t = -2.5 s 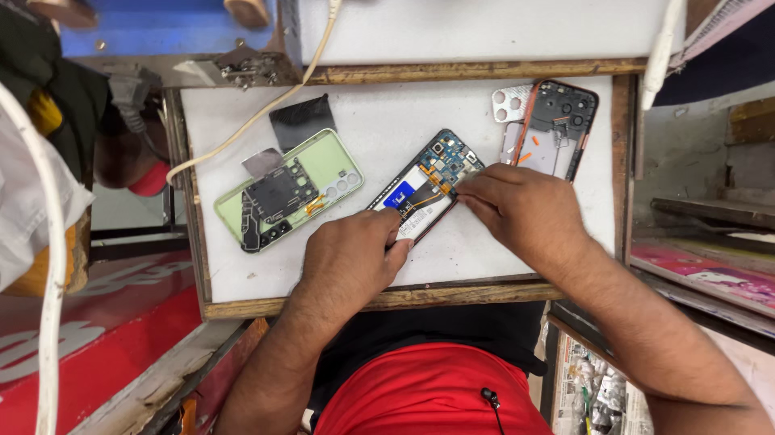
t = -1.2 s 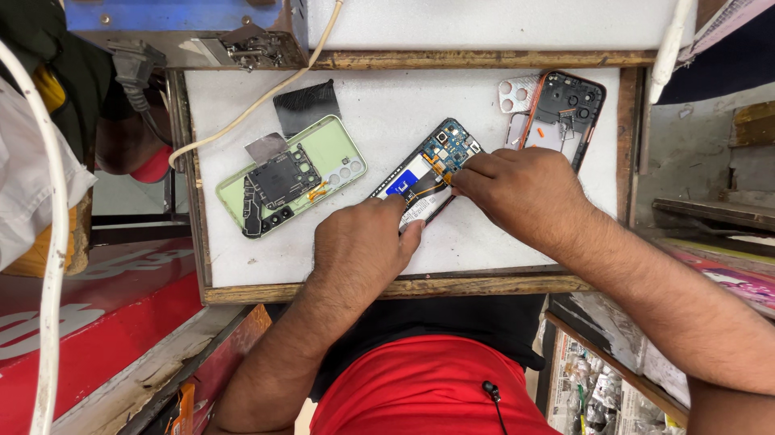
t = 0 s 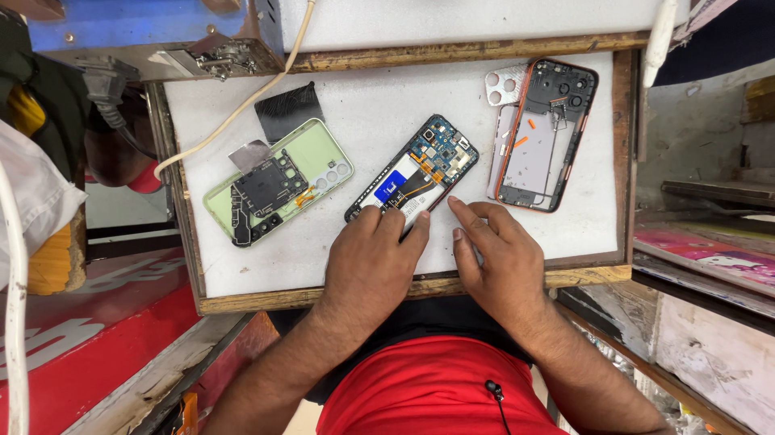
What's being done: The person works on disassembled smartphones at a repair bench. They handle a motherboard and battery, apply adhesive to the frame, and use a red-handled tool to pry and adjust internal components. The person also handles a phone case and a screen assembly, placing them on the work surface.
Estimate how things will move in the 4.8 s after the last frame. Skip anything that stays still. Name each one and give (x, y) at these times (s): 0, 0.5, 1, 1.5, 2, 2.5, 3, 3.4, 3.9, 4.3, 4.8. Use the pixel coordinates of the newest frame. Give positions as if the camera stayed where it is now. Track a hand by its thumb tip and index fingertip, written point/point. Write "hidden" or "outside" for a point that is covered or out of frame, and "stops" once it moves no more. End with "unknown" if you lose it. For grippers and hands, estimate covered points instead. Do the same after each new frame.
SIM card tray: (558, 116) (558, 116) (558, 116) (558, 116) (558, 116) (558, 116) (577, 111) (562, 125) (533, 158) stops
left hand: (412, 240)/(422, 215) (387, 272)/(405, 238) (392, 282)/(400, 241) (372, 272)/(367, 234) (385, 267)/(366, 231) (426, 255)/(392, 224) (391, 228)/(379, 214) (388, 229)/(379, 223) stops
right hand: (459, 233)/(451, 200) (450, 237)/(443, 200) (429, 279)/(409, 234) (432, 293)/(394, 243) (416, 297)/(389, 242) (445, 260)/(440, 236) (570, 140)/(583, 103) (556, 139)/(560, 115) (595, 141)/(591, 133) (530, 211)/(516, 205) (443, 206)/(438, 168)

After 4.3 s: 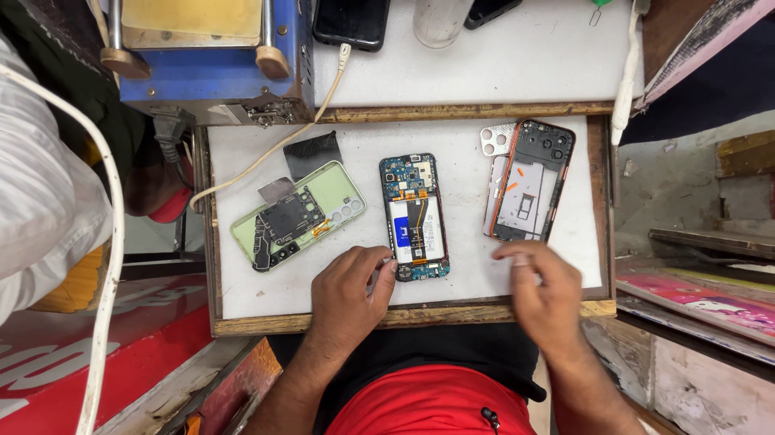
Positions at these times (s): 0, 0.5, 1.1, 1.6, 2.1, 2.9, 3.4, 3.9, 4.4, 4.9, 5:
black motherboard cover plate: (291, 215) (291, 215) (291, 215) (291, 215) (291, 215) (291, 215) (291, 215) (297, 208) (289, 192) (263, 194) (265, 190)
left hand: (394, 265)/(386, 255) (394, 266)/(386, 257) (396, 263)/(389, 253) (398, 266)/(391, 256) (395, 259)/(391, 248) outside (184, 128)/(159, 96) (290, 233)/(277, 201) (286, 222)/(273, 197) (244, 202)/(237, 182) (253, 207)/(252, 187)
right hand: (522, 251)/(509, 245) (444, 244)/(439, 210) (440, 279)/(439, 240) (449, 291)/(438, 256) (445, 286)/(437, 265) (451, 288)/(444, 269) (451, 287)/(444, 270) (453, 287)/(447, 272) (455, 284)/(449, 272) (453, 281)/(447, 266) (450, 280)/(444, 266)

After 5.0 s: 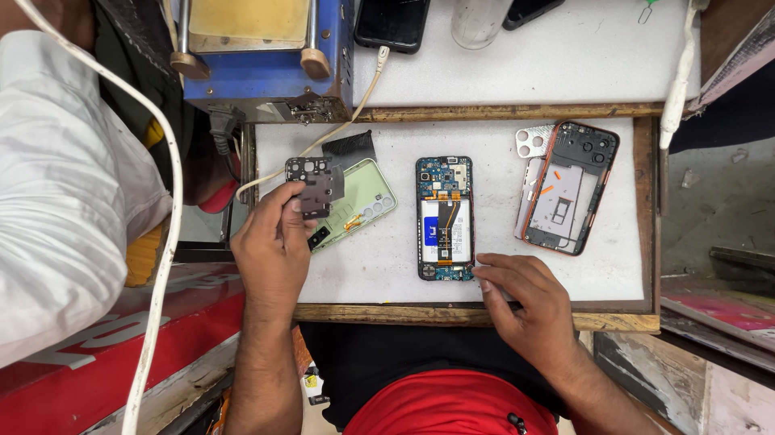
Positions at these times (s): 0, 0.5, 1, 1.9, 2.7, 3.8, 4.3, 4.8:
opened smartphone with exposed battery: (444, 219) (444, 219) (444, 219) (452, 218) (457, 217) (464, 224) (463, 227) (443, 217)
black motherboard cover plate: (310, 186) (341, 216) (457, 175) (459, 175) (460, 176) (469, 183) (468, 186) (447, 176)
left hand: (298, 201)/(298, 182) (329, 215)/(324, 197) (457, 165)/(460, 155) (457, 169)/(452, 152) (456, 172)/(468, 130) (449, 192)/(460, 165) (449, 176)/(449, 183) (426, 188)/(434, 163)
right hand: (485, 285)/(480, 270) (482, 281)/(476, 267) (481, 277)/(478, 267) (479, 279)/(476, 259) (488, 237)/(521, 175) (464, 200)/(478, 171) (476, 187)/(469, 181) (503, 171)/(489, 155)

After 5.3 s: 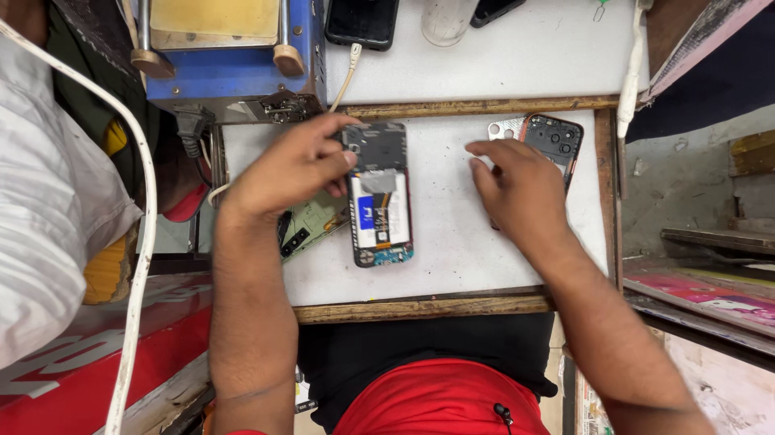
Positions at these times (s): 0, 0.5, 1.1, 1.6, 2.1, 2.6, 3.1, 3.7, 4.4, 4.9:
opened smartphone with exposed battery: (379, 195) (418, 219) (413, 223) (413, 223) (425, 228) (421, 222) (422, 222) (424, 220) (429, 219) (442, 211)
black motherboard cover plate: (375, 147) (422, 177) (425, 182) (425, 182) (425, 182) (425, 182) (425, 182) (425, 182) (432, 179) (439, 161)
small black speaker cover: (283, 227) (283, 227) (276, 229) (362, 250) (413, 280) (421, 277) (423, 277) (423, 276) (423, 277) (442, 278)
left hand: (356, 161)/(368, 136) (410, 171)/(409, 142) (283, 242)/(259, 218) (350, 264)/(347, 247) (400, 280)/(401, 271) (410, 284)/(414, 272) (419, 289)/(412, 269) (400, 293)/(407, 274) (412, 282)/(410, 263) (418, 281)/(424, 282)
right hand: (473, 164)/(471, 148) (451, 145)/(456, 139) (318, 201)/(324, 184) (462, 255)/(456, 239) (463, 252)/(453, 225) (448, 275)/(442, 247) (434, 298)/(442, 247) (438, 289)/(442, 245) (439, 285)/(449, 238) (463, 277)/(451, 286)

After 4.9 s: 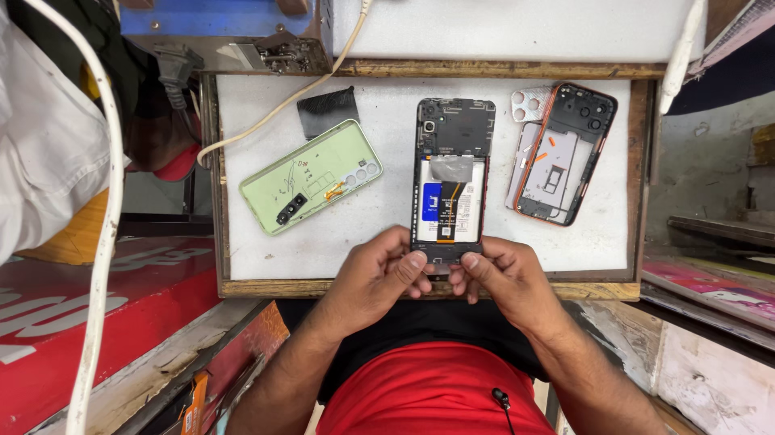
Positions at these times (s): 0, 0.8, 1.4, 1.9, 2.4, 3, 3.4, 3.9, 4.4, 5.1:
opened smartphone with exposed battery: (452, 184) (460, 191) (457, 190) (422, 189) (428, 181) (434, 178) (433, 171) (428, 166) stops
black motherboard cover plate: (455, 127) (478, 141) (480, 145) (444, 149) (457, 134) stops
small black speaker cover: (444, 255) (439, 262) (430, 253) (394, 241) (387, 219) stops
shiny blue smartphone: hidden hidden hidden hidden hidden (752, 340) (752, 340) (752, 340) outside (497, 164)
black phone case: hidden hidden hidden hidden hidden (751, 346) (751, 346) (751, 346) (598, 2) (501, 169)
left hand: (421, 257)/(427, 258) (414, 253)/(420, 258) (406, 239)/(417, 241) (379, 224)/(364, 230) (295, 210)/(276, 184) (429, 245)/(416, 191) (425, 229)/(415, 181) (423, 230)/(420, 197) (570, 31)/outside (490, 219)/(504, 116)
right hand: (468, 256)/(453, 264) (465, 264)/(443, 268) (467, 231)/(459, 202) (447, 250)/(446, 239) (457, 245)/(457, 233) (458, 249)/(454, 237) (535, 224)/(571, 181) (618, 148)/(664, 97) (617, 160)/(653, 109) (568, 172)/(529, 155)

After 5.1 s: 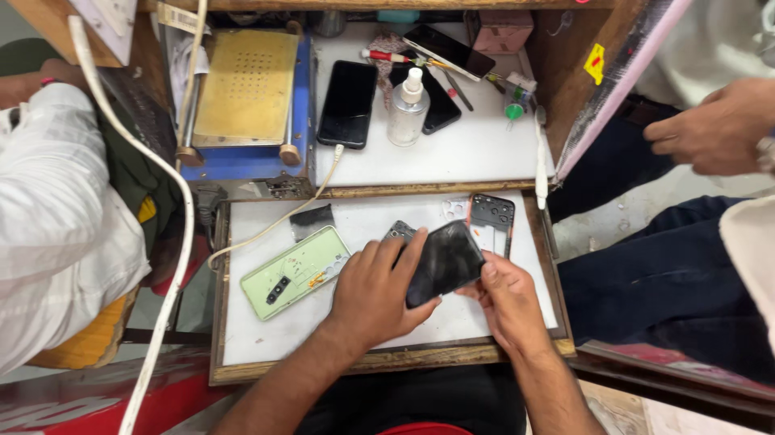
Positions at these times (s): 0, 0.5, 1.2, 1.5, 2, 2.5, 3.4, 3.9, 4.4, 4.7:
opened smartphone with exposed battery: (398, 232) (398, 232) (398, 232) (398, 232) (398, 232) (398, 232) (398, 232) (378, 280) (389, 275) (393, 279)
black motherboard cover plate: (401, 231) (401, 231) (401, 231) (401, 231) (401, 231) (401, 231) (401, 231) (401, 253) (405, 247) (394, 251)
small black speaker cover: (350, 306) (350, 306) (350, 306) (350, 306) (350, 306) (350, 306) (350, 306) (347, 313) (371, 314) hidden
shiny blue smartphone: (436, 265) (427, 333) (320, 308) (276, 301) (296, 236) (257, 51) (232, 145) stops
black phone case: (438, 267) (431, 336) (417, 347) (427, 339) (471, 185) (505, 141) (479, 142) stops
left hand: (434, 305)/(423, 229) (409, 374)/(414, 292) (304, 340)/(346, 270) (231, 304)/(323, 259) (327, 271)/(288, 205) (283, 75)/(257, 51) (301, 267)/(285, 230) (312, 314)/(279, 274) (379, 336)/(370, 311) (400, 349)/(389, 321)
right hand: (488, 265)/(463, 257) (462, 291)/(433, 302) (479, 305)/(453, 312) (500, 310)/(475, 322) (531, 214)/(510, 195) (532, 169)/(528, 147) (480, 278)/(474, 263) (398, 328)/(390, 295) (395, 335)/(384, 292) (398, 345)/(384, 300)

